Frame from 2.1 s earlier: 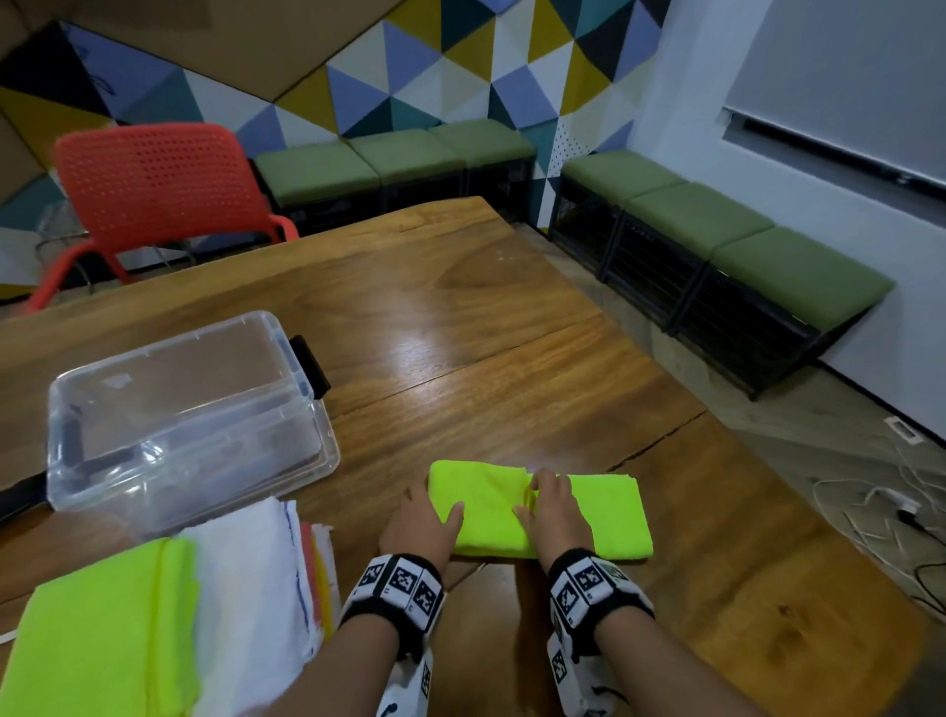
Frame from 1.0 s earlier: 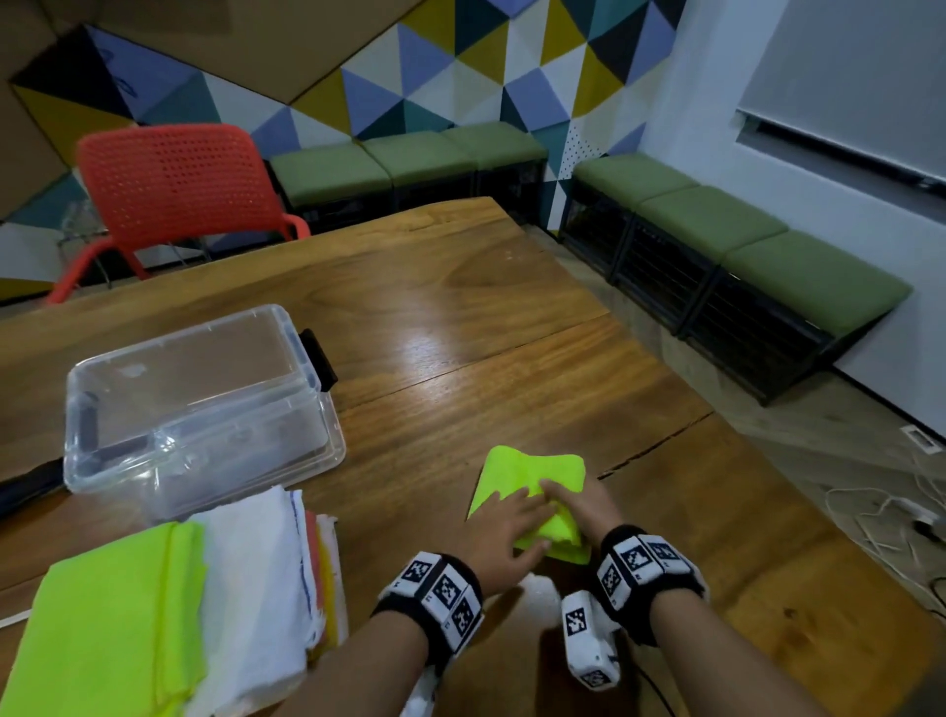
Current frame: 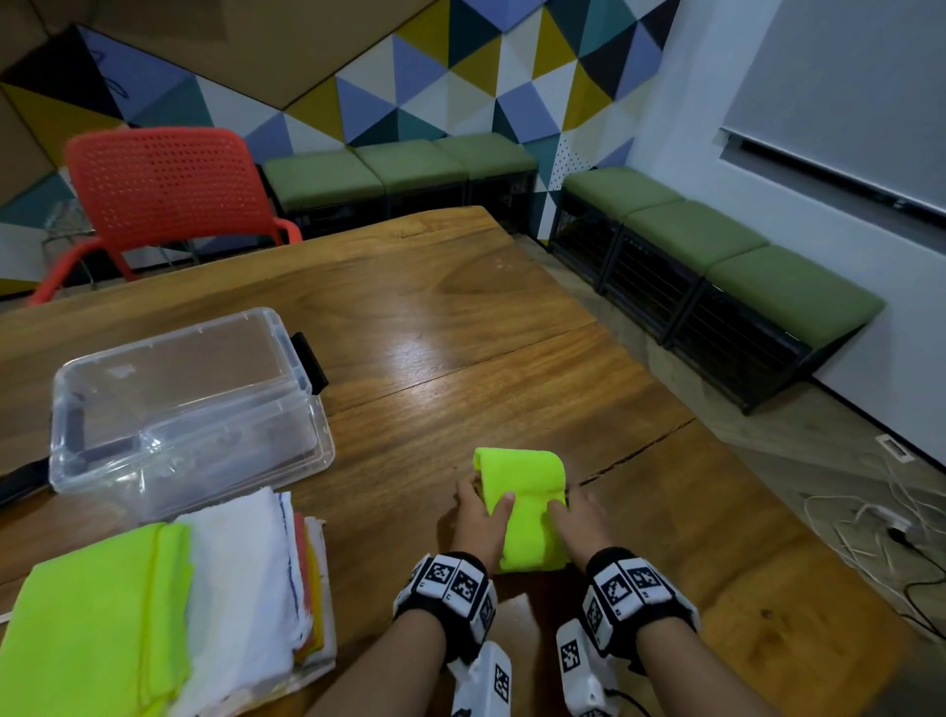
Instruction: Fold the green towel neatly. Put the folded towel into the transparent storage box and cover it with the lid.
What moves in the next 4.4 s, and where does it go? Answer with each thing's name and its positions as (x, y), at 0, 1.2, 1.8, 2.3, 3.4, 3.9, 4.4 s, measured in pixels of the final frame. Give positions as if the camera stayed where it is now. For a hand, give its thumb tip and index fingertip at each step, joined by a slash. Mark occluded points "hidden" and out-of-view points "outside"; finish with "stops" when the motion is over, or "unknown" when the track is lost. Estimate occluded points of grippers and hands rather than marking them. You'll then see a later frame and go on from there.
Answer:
neon green towel: (523, 506) (97, 605) (133, 597) (133, 597) (133, 597) (133, 597) (131, 617)
transparent storage box: (185, 412) (185, 412) (185, 412) (190, 402) (466, 563) (475, 567) (475, 567)
left hand: (508, 492)/(480, 474) (55, 577)/(80, 518) (42, 507)/(59, 507) (102, 451)/(85, 454) (372, 567)/(345, 520) (116, 536)/(85, 507) (79, 564)/(56, 583)
right hand: (542, 499)/(555, 485) (125, 558)/(162, 489) (167, 488)/(192, 447) (289, 391)/(301, 383) (608, 556)/(613, 560) (302, 524)/(304, 504) (168, 641)/(193, 600)

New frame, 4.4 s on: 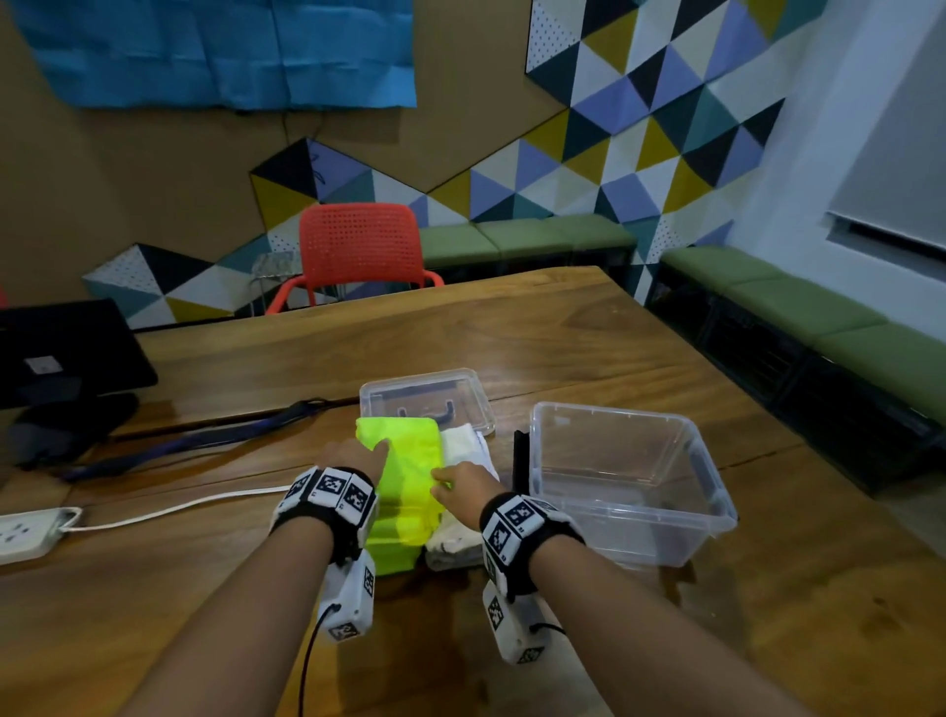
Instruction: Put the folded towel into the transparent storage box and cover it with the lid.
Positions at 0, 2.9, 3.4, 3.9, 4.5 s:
neon green towel: (405, 473) hidden (558, 507) stops
neon green towel: (399, 532) (399, 532) (399, 532) (391, 481) (402, 435)
transparent storage box: (621, 482) (599, 514) (607, 505) (618, 493) (618, 493)
left hand: (383, 433)/(355, 452) (546, 425)/(543, 424) unknown

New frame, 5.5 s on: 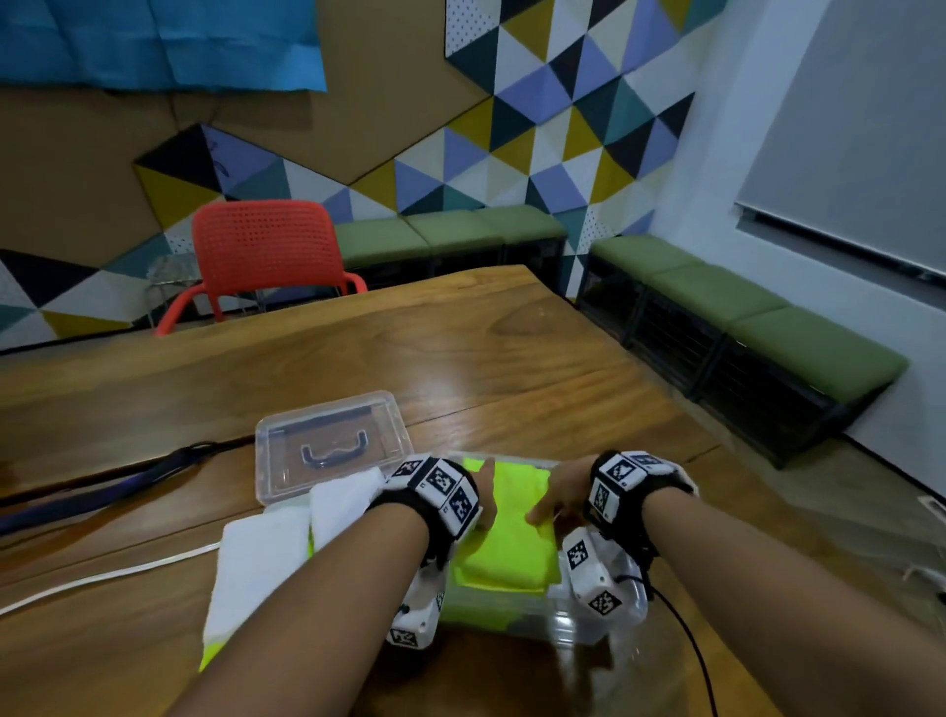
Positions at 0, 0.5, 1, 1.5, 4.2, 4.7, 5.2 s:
neon green towel: (510, 529) (500, 540) (488, 553) stops
white towel: (257, 565) (257, 565) (257, 565) (282, 579) hidden hidden (570, 577)

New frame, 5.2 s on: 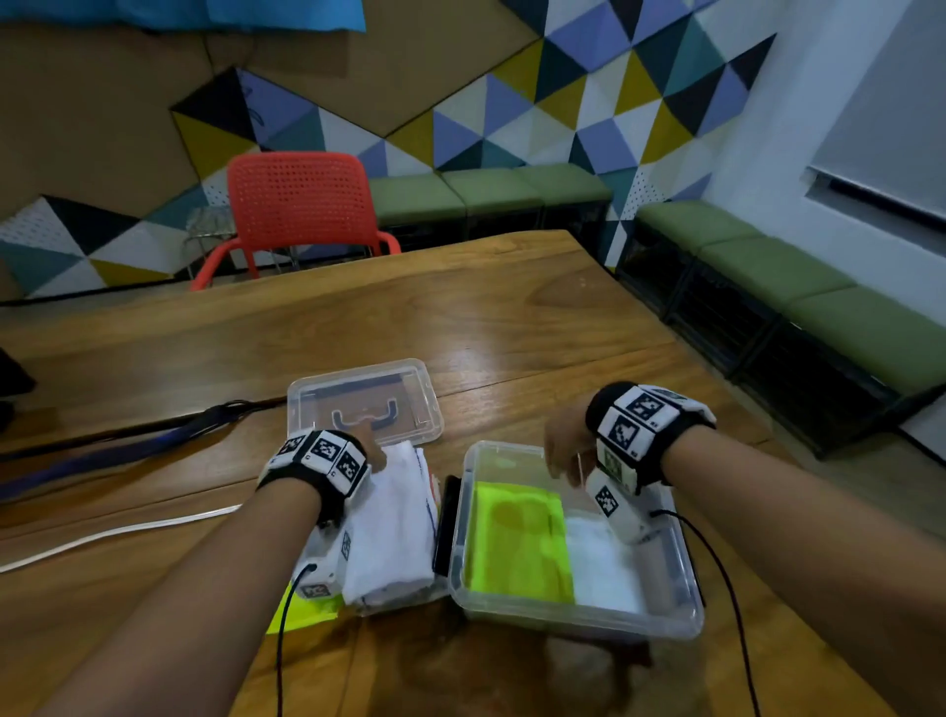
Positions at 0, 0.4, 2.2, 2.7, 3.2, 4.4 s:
neon green towel: (305, 606) (305, 606) (305, 606) (305, 606) (296, 557) (578, 574)
white towel: (392, 525) (389, 516) hidden (627, 602) stops
left hand: (368, 458)/(382, 423) (388, 474)/(398, 438) unknown
right hand: (559, 475)/(563, 474) (481, 455)/(465, 404) unknown

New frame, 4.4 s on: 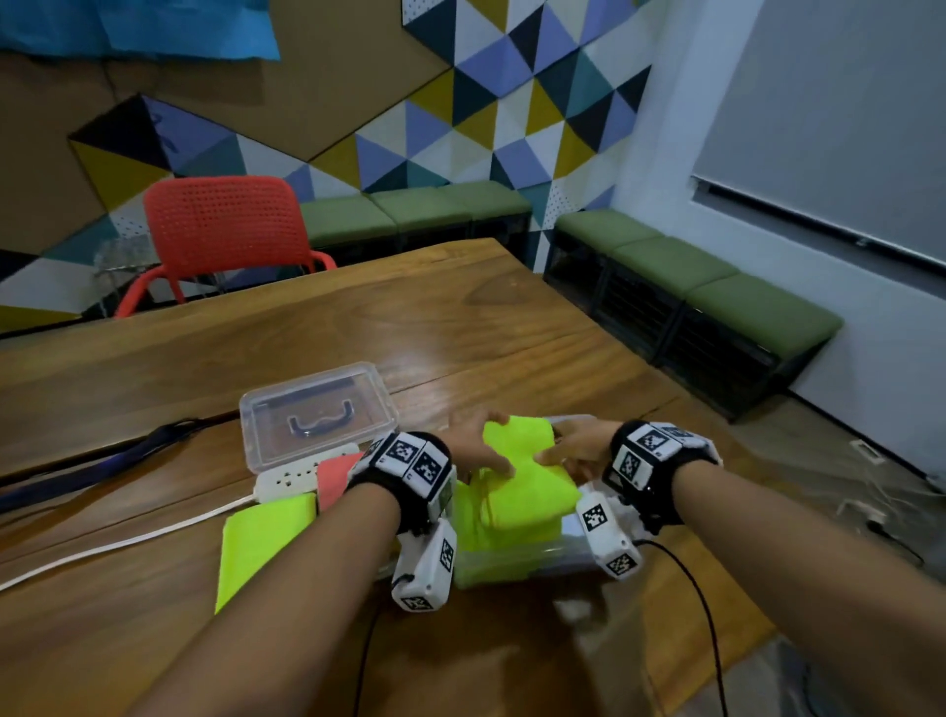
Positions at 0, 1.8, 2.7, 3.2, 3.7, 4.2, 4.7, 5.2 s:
neon green towel: (523, 476) (473, 509) (504, 569) (504, 569) hidden hidden hidden hidden
neon green towel: (262, 544) (288, 541) (516, 466) (501, 487) (497, 494) (493, 499) (486, 498) (497, 498)
coral red towel: (336, 476) (336, 476) (336, 476) (336, 476) (336, 476) (336, 476) (336, 476) (369, 493)
left hand: (510, 466)/(505, 420) (274, 525)/(269, 535) (483, 440)/(450, 385) (488, 499)/(475, 423) (467, 528)/(476, 440) (479, 506)/(482, 453) (479, 502)/(472, 450) (365, 489)/(320, 486)
right hand: (528, 460)/(528, 460) (485, 536)/(458, 463) (524, 451)/(522, 413) (507, 482)/(512, 424) (503, 508)/(496, 435) (512, 542)/(485, 451) (510, 532)/(487, 445) (449, 456)/(447, 455)

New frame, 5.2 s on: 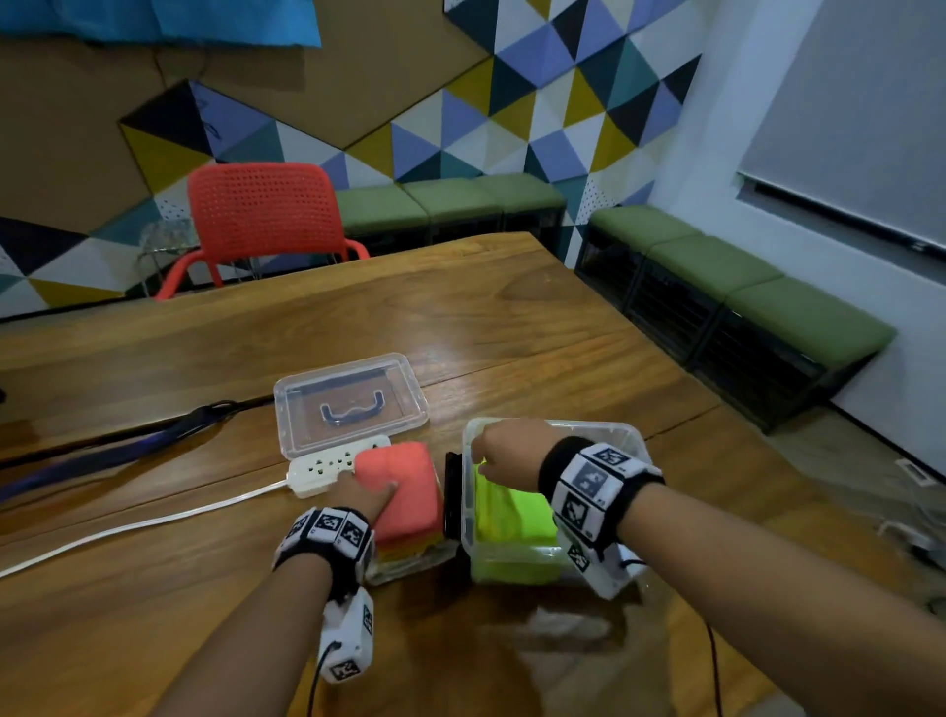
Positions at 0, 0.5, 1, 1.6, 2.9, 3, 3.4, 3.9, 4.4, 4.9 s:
coral red towel: (402, 488) (401, 474) (489, 385) (633, 455) (606, 518) (602, 522) (597, 548) (605, 516) stops
mustard yellow towel: (411, 547) (411, 547) (411, 547) (411, 547) (411, 547) (411, 547) (411, 547) (411, 547) (408, 498) (398, 410)
left hand: (396, 483)/(351, 476) (388, 432)/(378, 424) (471, 340)/(480, 349) (589, 439)/(573, 412) (535, 507)/(527, 455) (537, 523)/(522, 465) (528, 511)/(527, 465) (432, 419)/(430, 423) (404, 493)/(366, 485) (384, 397)/(361, 390)
right hand: (485, 457)/(481, 455) (509, 482)/(515, 488) (484, 352)/(464, 368) (632, 445)/(636, 400) (589, 480)/(575, 453) (592, 503)/(579, 473) (580, 495)/(570, 480) (567, 460)/(577, 457) (509, 537)/(503, 481) (508, 514)/(517, 486)

